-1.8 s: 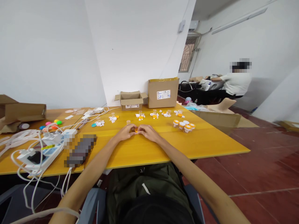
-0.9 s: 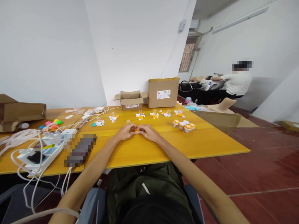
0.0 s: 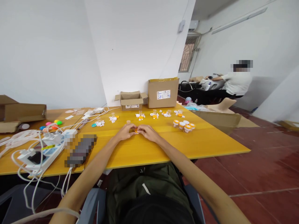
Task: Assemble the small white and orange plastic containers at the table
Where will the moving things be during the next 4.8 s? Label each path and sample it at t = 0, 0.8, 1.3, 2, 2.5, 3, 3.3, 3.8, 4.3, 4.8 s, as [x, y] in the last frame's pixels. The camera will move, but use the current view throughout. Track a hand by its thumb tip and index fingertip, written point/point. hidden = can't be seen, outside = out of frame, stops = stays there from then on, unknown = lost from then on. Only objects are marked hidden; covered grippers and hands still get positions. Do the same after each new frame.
white plastic container body: hidden hidden hidden [124, 122] [120, 120] [118, 118] [120, 119] [123, 120] [127, 121] [128, 122]
small white plastic piece: hidden hidden hidden [122, 130] [122, 130] [124, 127] [126, 125] [128, 122] [130, 121] hidden
left hand: [136, 133]/[137, 130] [127, 124]/[128, 123] [127, 128]/[127, 128] [125, 121]/[124, 124] [122, 118]/[121, 121] [121, 116]/[120, 120] [123, 118]/[122, 121] [126, 120]/[125, 120] [131, 122]/[129, 121] [130, 121]/[129, 121]
right hand: [137, 132]/[137, 134] [137, 132]/[136, 133] [137, 131]/[136, 131] [137, 130]/[135, 130] [130, 134]/[127, 133] [119, 135]/[121, 134] [121, 134]/[121, 134] [128, 121]/[127, 125] [130, 120]/[130, 125] [127, 122]/[127, 126]

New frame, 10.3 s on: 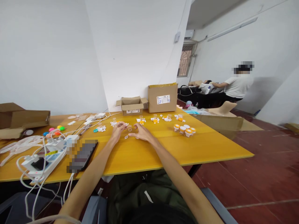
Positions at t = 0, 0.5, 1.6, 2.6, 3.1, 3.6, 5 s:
white plastic container body: [126, 125] [124, 124] [131, 127] [131, 127] [131, 127] [132, 127] [129, 128]
left hand: [127, 124]/[125, 126] [127, 124]/[124, 124] [133, 129]/[130, 128] [133, 128]/[130, 128] [133, 128]/[130, 127] [133, 127]/[131, 128] [131, 126]/[129, 130]
right hand: [129, 135]/[131, 128] [134, 140]/[134, 131] [132, 129]/[130, 129] [132, 129]/[129, 129] [132, 127]/[130, 127] [133, 126]/[131, 129] [130, 131]/[128, 131]

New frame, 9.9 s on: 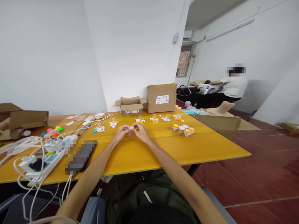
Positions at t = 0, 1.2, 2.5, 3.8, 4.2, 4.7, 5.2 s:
white plastic container body: [131, 128] [131, 128] [131, 128] [132, 127] [143, 122] [144, 129] [141, 128]
left hand: [132, 130]/[129, 132] [134, 130]/[129, 132] [133, 131]/[130, 131] [135, 131]/[131, 132] [135, 132]/[132, 130] [136, 135]/[137, 131] [137, 133]/[137, 128]
right hand: [131, 128]/[131, 129] [131, 128]/[132, 129] [130, 129]/[128, 129] [130, 129]/[130, 130] [141, 122]/[140, 123] [143, 130]/[144, 130] [138, 128]/[140, 129]

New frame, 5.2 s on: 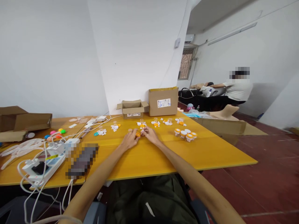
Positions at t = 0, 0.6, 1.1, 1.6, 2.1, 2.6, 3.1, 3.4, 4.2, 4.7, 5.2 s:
white plastic container body: [143, 131] [141, 131] [140, 132] [139, 134] stops
right hand: [139, 132]/[141, 132] [138, 131]/[141, 132] [138, 133]/[139, 133] [137, 135]/[137, 135] [137, 136]/[135, 136] [137, 136]/[135, 136] [137, 136]/[135, 137] [137, 135]/[135, 137] [136, 135]/[136, 136] stops

